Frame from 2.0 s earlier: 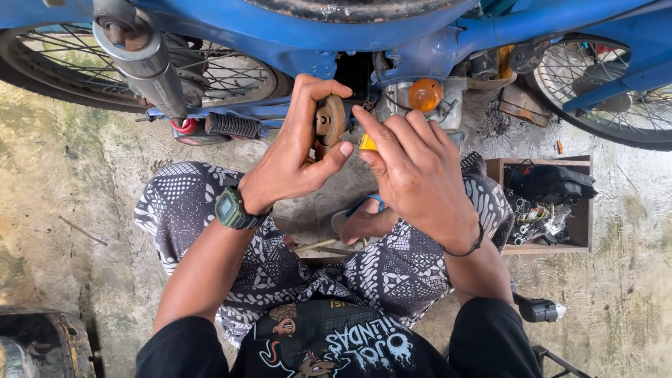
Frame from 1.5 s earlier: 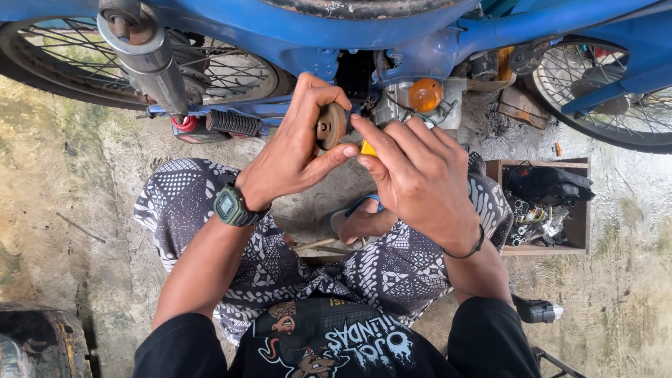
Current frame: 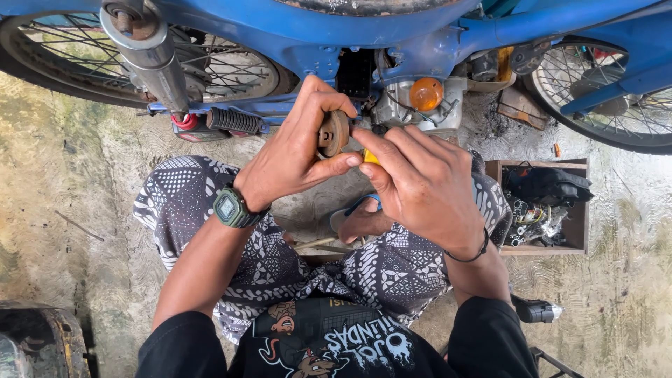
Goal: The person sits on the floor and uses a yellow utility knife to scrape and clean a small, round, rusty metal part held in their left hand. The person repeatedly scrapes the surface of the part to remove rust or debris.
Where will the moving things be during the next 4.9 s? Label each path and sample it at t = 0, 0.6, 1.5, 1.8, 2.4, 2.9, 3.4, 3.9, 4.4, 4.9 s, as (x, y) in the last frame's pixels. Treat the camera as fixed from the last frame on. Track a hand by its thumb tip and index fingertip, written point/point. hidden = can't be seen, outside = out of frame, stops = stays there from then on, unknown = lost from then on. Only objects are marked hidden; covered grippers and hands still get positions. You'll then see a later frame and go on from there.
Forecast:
left hand: (361, 158)/(355, 108) (359, 154)/(349, 103) (359, 162)/(348, 114) (358, 160)/(344, 118) (356, 155)/(347, 129) (357, 164)/(344, 117) (356, 156)/(344, 122) (357, 156)/(344, 128) (357, 159)/(345, 129) (357, 158)/(345, 124)

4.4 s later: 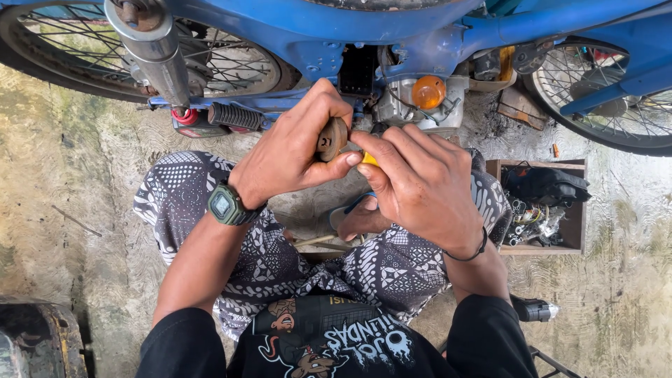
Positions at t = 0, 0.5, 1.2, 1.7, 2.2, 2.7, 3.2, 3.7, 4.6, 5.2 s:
round rusty metal part: (332, 139) (331, 135) (330, 139) (331, 133) (330, 140) (326, 137) (326, 141) (324, 133) (327, 106) (347, 140)
yellow utility knife: (372, 160) (370, 159) (371, 157) (372, 158) (371, 157) (370, 162) (369, 162) (371, 147) (458, 104) (386, 153)
left hand: (362, 156)/(350, 126) (362, 155)/(350, 121) (361, 154)/(350, 126) (363, 156)/(350, 116) (360, 154)/(349, 128) (362, 160)/(346, 126) (361, 159)/(344, 129) (353, 148)/(345, 122) (345, 119)/(334, 92) (364, 144)/(372, 120)
right hand: (359, 164)/(351, 132) (357, 165)/(351, 136) (359, 163)/(351, 132) (358, 165)/(351, 136) (358, 164)/(352, 133) (358, 169)/(349, 140) (356, 169)/(347, 138) (361, 156)/(352, 124) (439, 85)/(422, 81) (357, 152)/(347, 137)

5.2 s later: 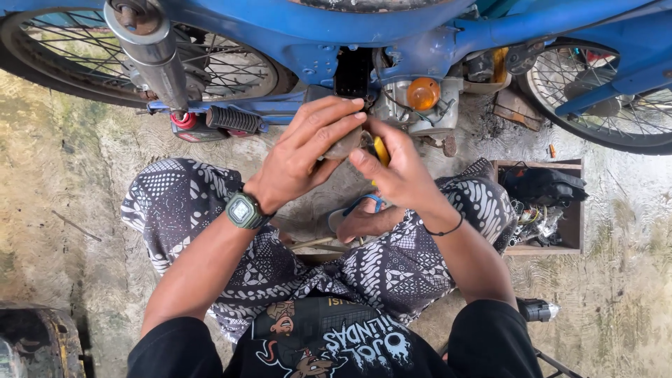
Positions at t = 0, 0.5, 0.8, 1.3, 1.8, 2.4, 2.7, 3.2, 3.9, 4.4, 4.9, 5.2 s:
round rusty metal part: (341, 139) (341, 135) (319, 124) (320, 123) (323, 132) (321, 142) (321, 144) (321, 144) (316, 141) stops
yellow utility knife: (380, 152) (380, 151) (378, 131) (376, 126) (365, 141) (367, 147) (365, 151) (364, 153) (354, 159) (355, 159) (356, 155) (351, 159)
left hand: (358, 142)/(365, 118) (362, 153)/(364, 104) (346, 134)/(330, 95) (348, 125)/(329, 91) (349, 135)/(330, 104) (345, 144)/(331, 116) (343, 144)/(327, 117) (341, 144)/(327, 117) (336, 140)/(320, 115) stops
right hand: (351, 151)/(341, 136) (354, 149)/(347, 145) (369, 139)/(366, 125) (369, 122)/(357, 103) (343, 131)/(352, 130) (342, 137)/(358, 140) (341, 143)/(357, 148) (337, 143)/(355, 145) (328, 151)/(344, 153) (328, 151)/(344, 152) (331, 144)/(345, 149) (323, 150)/(341, 153)

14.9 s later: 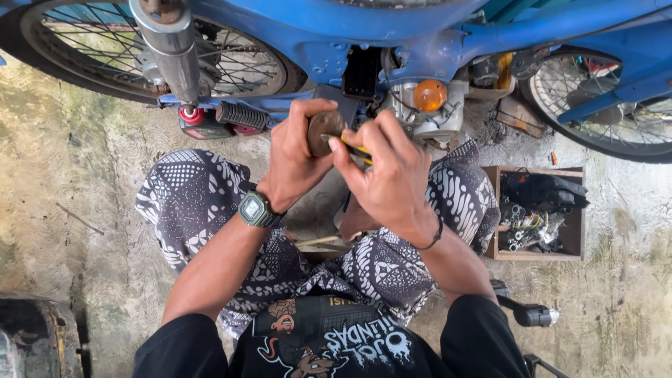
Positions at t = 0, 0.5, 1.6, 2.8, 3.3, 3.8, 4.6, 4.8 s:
round rusty metal part: (326, 132) (324, 132) (323, 132) (321, 124) (314, 130) (309, 147) (348, 155) (346, 157)
yellow utility knife: (360, 153) (358, 154) (360, 152) (390, 146) (382, 147) (374, 172) (393, 213) (393, 215)
left hand: (344, 130)/(330, 109) (344, 128)/(329, 107) (345, 142)/(335, 107) (289, 88)/(345, 106) (296, 104)/(324, 110) (286, 123)/(321, 129) (324, 135)/(354, 126) (319, 138)/(350, 126)
right hand: (334, 141)/(351, 148) (332, 145)/(348, 148) (332, 141)/(351, 147) (368, 134)/(372, 131) (356, 138)/(366, 136) (347, 158)/(357, 160) (366, 196)/(376, 199) (366, 199)/(377, 201)

